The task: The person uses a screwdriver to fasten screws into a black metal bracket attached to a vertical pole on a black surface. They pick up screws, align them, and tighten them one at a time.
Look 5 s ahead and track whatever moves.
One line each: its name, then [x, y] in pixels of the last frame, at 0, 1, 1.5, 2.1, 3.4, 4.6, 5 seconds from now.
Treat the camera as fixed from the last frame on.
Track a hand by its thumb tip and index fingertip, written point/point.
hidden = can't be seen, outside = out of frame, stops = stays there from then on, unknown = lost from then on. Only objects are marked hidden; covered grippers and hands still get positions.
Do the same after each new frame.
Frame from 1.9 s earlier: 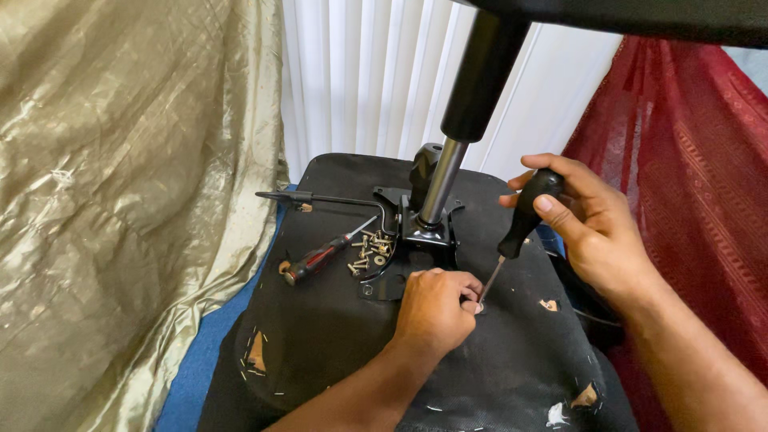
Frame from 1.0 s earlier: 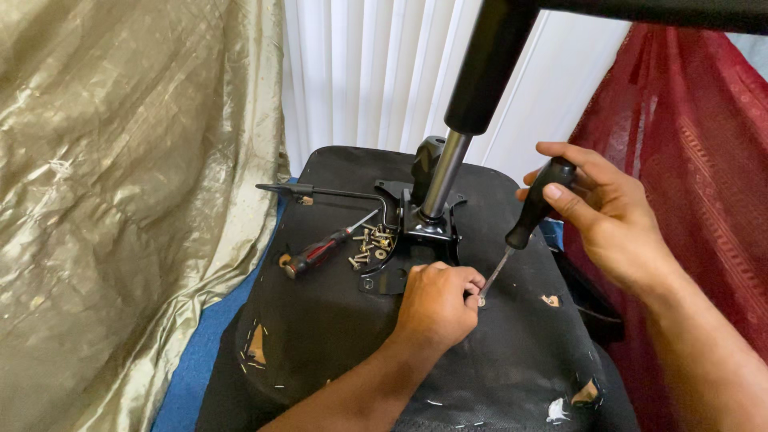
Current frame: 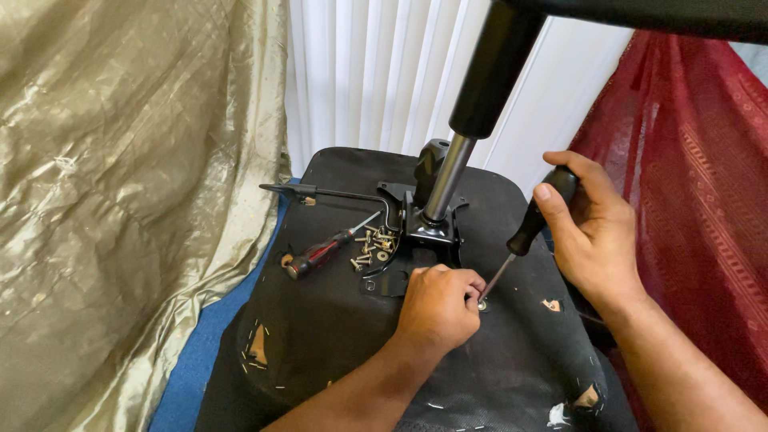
right hand: [540, 194]/[549, 159] [555, 197]/[547, 157] [536, 187]/[536, 146] [543, 192]/[551, 157] [513, 202]/[534, 170] [529, 182]/[538, 160] [539, 186]/[534, 147]

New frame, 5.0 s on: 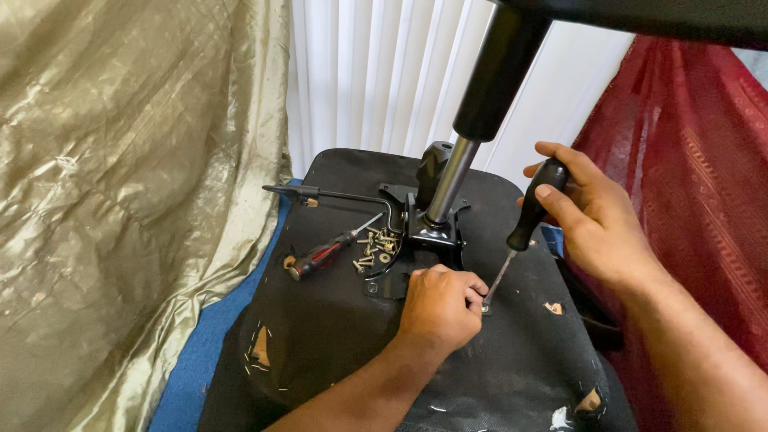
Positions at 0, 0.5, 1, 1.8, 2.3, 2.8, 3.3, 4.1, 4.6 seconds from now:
black-handled screwdriver: [524, 228] [530, 231] [526, 229] [517, 227] [518, 227] [531, 230] [532, 237] [575, 254] [570, 265]
left hand: [473, 292]/[482, 293] [476, 297]/[482, 295] [483, 305]/[482, 300] [479, 300]/[482, 296] [479, 307]/[477, 302] [481, 310]/[479, 304] [482, 309]/[477, 303] [412, 265]/[408, 244] [475, 325]/[466, 297]
right hand: [543, 190]/[537, 150] [534, 187]/[551, 162] [522, 193]/[539, 165] [513, 195]/[517, 161] [543, 184]/[527, 154] [569, 181]/[549, 155] [542, 200]/[552, 169] [634, 226]/[643, 210] [629, 236]/[633, 220]

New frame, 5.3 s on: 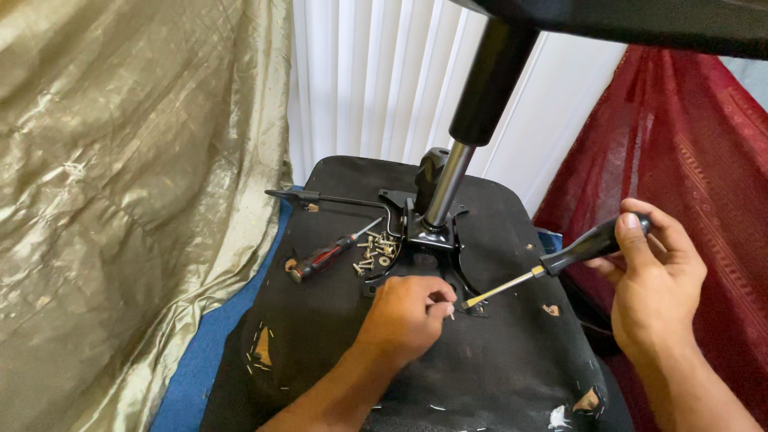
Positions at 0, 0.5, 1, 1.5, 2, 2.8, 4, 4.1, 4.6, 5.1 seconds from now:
black-handled screwdriver: [564, 257] [533, 260] [533, 263] [514, 252] [447, 210] [420, 205] [400, 209] [400, 207] [394, 207] [388, 208]
screw with washer: [452, 312] hidden hidden hidden [380, 284] stops
left hand: [448, 307]/[449, 299] [381, 280]/[379, 280] [382, 283]/[378, 285] [381, 278]/[375, 280] [385, 289]/[382, 274] stops
right hand: [627, 221]/[625, 205] [583, 220]/[582, 203] [578, 222]/[577, 205] [557, 209]/[555, 190] [468, 171]/[477, 130] [432, 170]/[444, 132] [409, 168]/[394, 131] [411, 170]/[397, 126] [407, 174]/[390, 139] [392, 173]/[380, 139]

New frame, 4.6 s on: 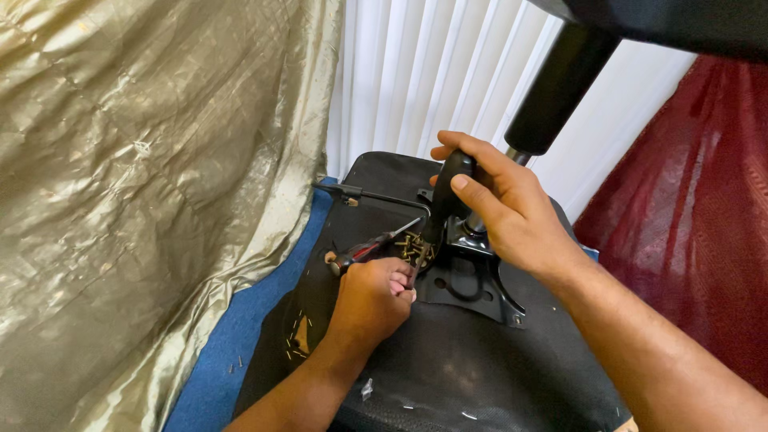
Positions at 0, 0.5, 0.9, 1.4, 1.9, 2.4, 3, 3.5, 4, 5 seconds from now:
left hand: [413, 292]/[411, 276] [412, 292]/[412, 273] [410, 288]/[410, 271] [410, 290]/[408, 274] [411, 285]/[413, 273] [410, 286]/[411, 271] [434, 252]/[432, 227] [428, 237]/[446, 231] [443, 236]/[447, 210] [434, 226]/[440, 208]
right hand: [458, 181]/[444, 144] [443, 178]/[435, 143] [433, 192]/[443, 155] [453, 190]/[449, 150] [456, 183]/[446, 138] [454, 183]/[458, 146] [433, 191]/[445, 158] [439, 195]/[430, 152] [446, 196]/[438, 158] [446, 202]/[439, 144]

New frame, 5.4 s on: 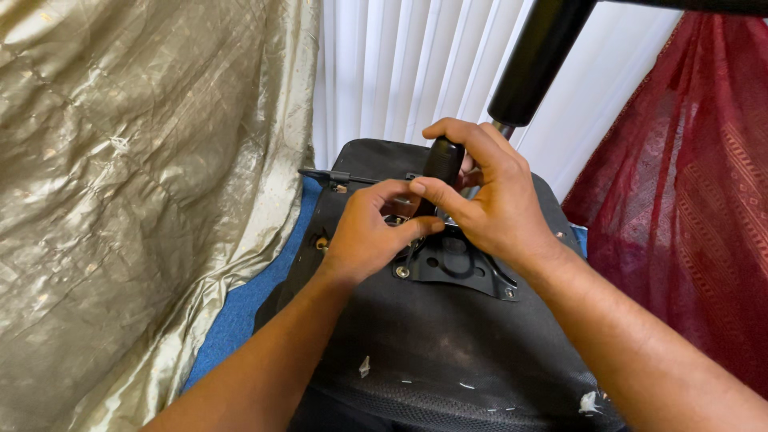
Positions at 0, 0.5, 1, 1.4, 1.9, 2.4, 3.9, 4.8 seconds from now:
black-handled screwdriver: [430, 200] [428, 204] [464, 200] [461, 277] [453, 320] stops
flat metal washer: hidden hidden [410, 244] [410, 244] [408, 247] [406, 250] [427, 213] hidden
left hand: [438, 229]/[432, 197] [406, 221]/[429, 195] [388, 241]/[401, 235] [388, 250]/[400, 248] [399, 247]/[412, 248] [396, 253]/[404, 246] [420, 215]/[419, 215] [376, 260]/[389, 248]
right hand: [418, 184]/[428, 137] [434, 186]/[432, 132] [484, 171]/[495, 125] [502, 246]/[498, 223] [487, 315]/[483, 301] [485, 312]/[483, 300] [469, 293]/[470, 276] [434, 293]/[434, 283]

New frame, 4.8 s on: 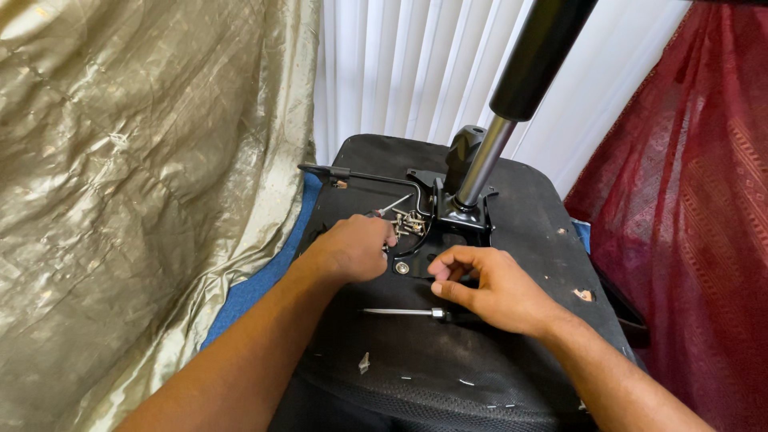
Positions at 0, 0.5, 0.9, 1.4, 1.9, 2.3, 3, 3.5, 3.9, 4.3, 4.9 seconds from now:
black-handled screwdriver: [444, 314] [444, 314] [444, 314] [444, 314] [444, 314] [444, 314] [444, 314] [444, 314] [444, 314] [464, 320] [587, 313]
flat metal washer: hidden hidden [413, 269] [463, 269] [487, 259] [492, 261] [509, 272] [508, 290] hidden hidden hidden
metal screw: hidden hidden hidden [468, 268] [491, 260] [504, 258] [511, 271] [509, 289] hidden hidden hidden
left hand: [377, 256]/[390, 244] [380, 265]/[378, 249] [402, 269]/[413, 267] [455, 264]/[471, 263] [482, 258]/[497, 252] [488, 259]/[485, 245] [502, 273]/[510, 264] [500, 282]/[508, 281] [506, 288]/[512, 283] [508, 292]/[510, 286] [514, 299]/[510, 286]
right hand: [435, 289]/[435, 278] [433, 305]/[431, 293] [428, 285]/[421, 258] [470, 279]/[462, 258] [495, 266]/[493, 253] [524, 257]/[521, 250] [527, 270]/[521, 265] [519, 287]/[514, 283] [519, 293]/[516, 293] [515, 322]/[513, 299] [643, 273]/[603, 276]

